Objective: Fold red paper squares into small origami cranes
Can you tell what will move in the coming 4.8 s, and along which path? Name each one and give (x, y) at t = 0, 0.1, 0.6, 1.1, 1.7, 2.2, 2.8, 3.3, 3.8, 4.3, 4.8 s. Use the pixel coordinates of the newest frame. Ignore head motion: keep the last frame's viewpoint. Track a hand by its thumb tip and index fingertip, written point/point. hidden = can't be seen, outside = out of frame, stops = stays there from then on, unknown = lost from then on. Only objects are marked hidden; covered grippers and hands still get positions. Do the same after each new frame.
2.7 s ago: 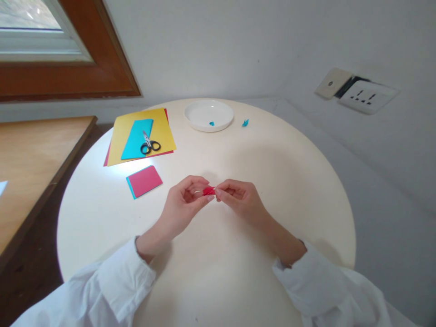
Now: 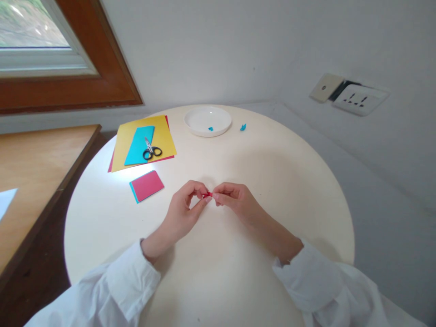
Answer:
left hand: (209, 196)/(206, 198) (209, 197)/(207, 197) (207, 196)/(209, 196) (207, 198)/(211, 197) (210, 194)/(208, 198) (208, 192)/(205, 198) (212, 195)/(210, 193) (214, 198)/(208, 192) (217, 197)/(212, 190) (212, 193)/(214, 190) (213, 195)/(213, 196)
right hand: (213, 197)/(215, 201) (212, 197)/(215, 202) (213, 196)/(216, 204) (212, 197)/(213, 201) (213, 198)/(217, 203) (211, 197)/(213, 200) (208, 200)/(211, 198) (208, 199)/(209, 194) (212, 195)/(212, 193) stops

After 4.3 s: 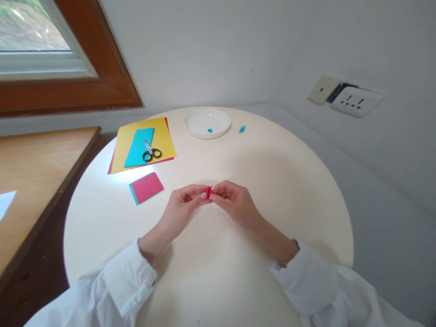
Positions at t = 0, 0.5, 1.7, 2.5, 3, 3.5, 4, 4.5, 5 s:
left hand: (210, 194)/(212, 191) (211, 196)/(212, 196) (211, 197)/(206, 200) (203, 189)/(203, 194) (202, 192)/(204, 195) (204, 194)/(204, 197) (204, 191)/(205, 193) stops

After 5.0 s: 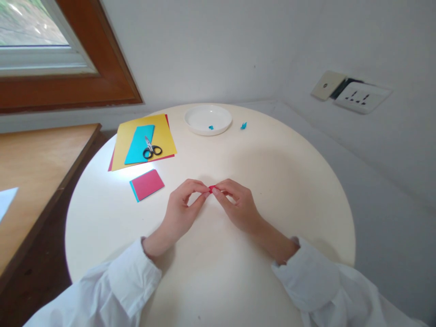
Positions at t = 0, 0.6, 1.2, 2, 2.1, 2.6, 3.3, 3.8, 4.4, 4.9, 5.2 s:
small red origami crane: (212, 189) (209, 188) (209, 190) (211, 193) (212, 195) (214, 199) (210, 194) stops
left hand: (208, 194)/(210, 193) (206, 191)/(206, 189) (210, 192)/(206, 192) (215, 194)/(214, 196) (215, 195)/(216, 198) (217, 199)/(219, 203) (218, 197)/(211, 196) (213, 195)/(210, 196) stops

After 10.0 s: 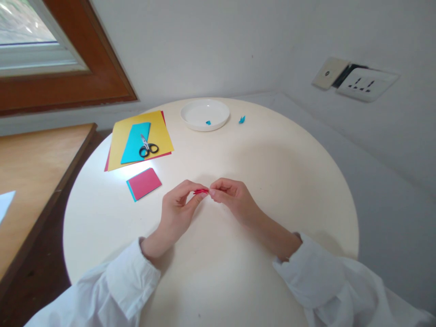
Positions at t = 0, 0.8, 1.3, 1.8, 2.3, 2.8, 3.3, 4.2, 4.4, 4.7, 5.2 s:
small red origami crane: (202, 192) (193, 186) (196, 183) (203, 186) (206, 191) (206, 195) (207, 193) (209, 192) (209, 191) stops
left hand: (206, 192)/(207, 194) (203, 186)/(202, 190) (202, 182)/(203, 188) (209, 189)/(213, 187) (209, 188)/(215, 189) (208, 189)/(209, 193) (209, 190)/(195, 193) (208, 189)/(208, 199) (210, 190)/(210, 197) (214, 194)/(208, 198) (210, 192)/(206, 200)

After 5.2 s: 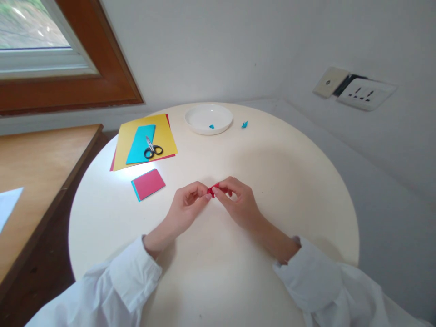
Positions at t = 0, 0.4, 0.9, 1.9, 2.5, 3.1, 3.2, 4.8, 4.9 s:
small red origami crane: (212, 191) (213, 186) (213, 176) (207, 176) (206, 174) (205, 175) (205, 175) (203, 171) (204, 170)
left hand: (213, 194)/(208, 202) (210, 183)/(209, 191) (212, 173)/(211, 183) (210, 170)/(205, 182) (204, 167)/(201, 182) (205, 168)/(200, 183) (205, 168)/(200, 183) (194, 165)/(194, 178) (192, 166)/(190, 180)
right hand: (215, 190)/(214, 194) (215, 185)/(211, 189) (212, 173)/(214, 181) (209, 170)/(213, 185) (208, 169)/(210, 183) (207, 170)/(211, 183) (208, 170)/(211, 183) (210, 169)/(211, 184) (211, 169)/(211, 183)

